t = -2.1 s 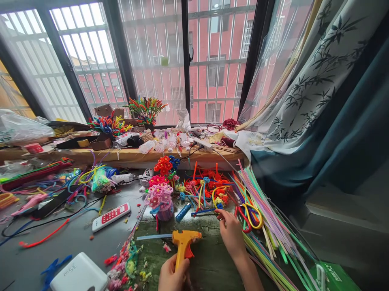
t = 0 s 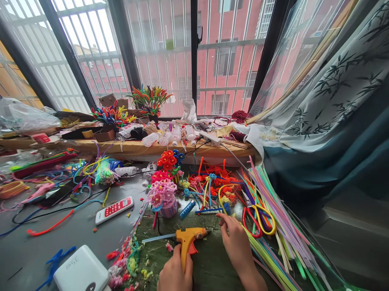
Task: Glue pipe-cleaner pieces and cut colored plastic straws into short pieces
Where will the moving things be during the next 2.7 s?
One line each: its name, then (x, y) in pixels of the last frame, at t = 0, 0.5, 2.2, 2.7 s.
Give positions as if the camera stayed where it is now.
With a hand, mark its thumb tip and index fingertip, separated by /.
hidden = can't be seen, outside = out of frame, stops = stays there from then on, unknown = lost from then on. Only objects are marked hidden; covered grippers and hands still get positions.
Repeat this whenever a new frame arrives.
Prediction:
yellow hot glue gun: (188, 237) (189, 238) (190, 237) (188, 229)
left hand: (182, 257)/(181, 247) (182, 258)/(181, 248) (189, 247)/(184, 246) (186, 243)/(182, 238)
right hand: (226, 225)/(216, 218) (225, 224)/(216, 220) (222, 231)/(212, 228) (230, 227)/(220, 225)

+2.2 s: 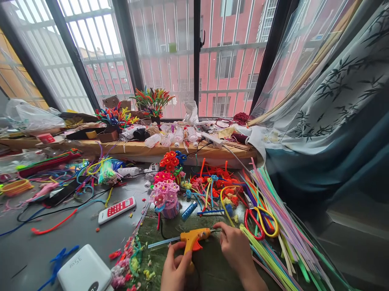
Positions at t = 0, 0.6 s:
yellow hot glue gun: (193, 238) (191, 229)
left hand: (192, 247)/(186, 246) (189, 243)/(185, 239)
right hand: (225, 232)/(214, 229) (233, 228)/(222, 226)

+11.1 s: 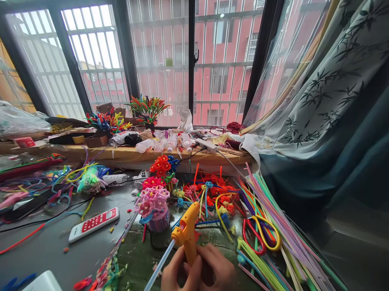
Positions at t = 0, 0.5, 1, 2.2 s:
yellow hot glue gun: (187, 228) (181, 229) (169, 231) (172, 236)
right hand: (188, 262)/(188, 259) (181, 268)/(182, 271) (209, 242)/(214, 273) (218, 227)/(218, 249)

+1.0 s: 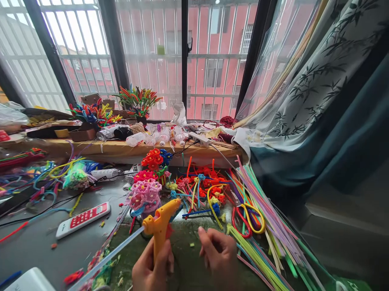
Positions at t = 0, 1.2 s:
left hand: (171, 238)/(169, 253) (175, 242)/(172, 237)
right hand: (198, 230)/(202, 258) (208, 217)/(207, 237)

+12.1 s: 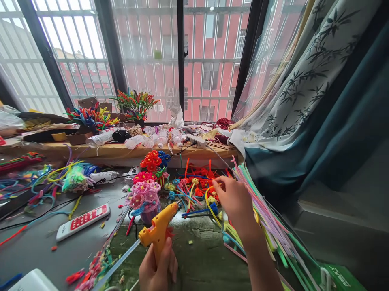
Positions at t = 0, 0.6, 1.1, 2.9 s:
yellow hot glue gun: (157, 230) (155, 244) (161, 245) (174, 222)
left hand: (172, 236)/(172, 233) (172, 258)/(170, 263) (177, 262)/(174, 264) (187, 234)/(182, 230)
right hand: (212, 184)/(212, 186) (192, 241)/(190, 241) (192, 233)/(189, 238) (187, 232)/(189, 221)

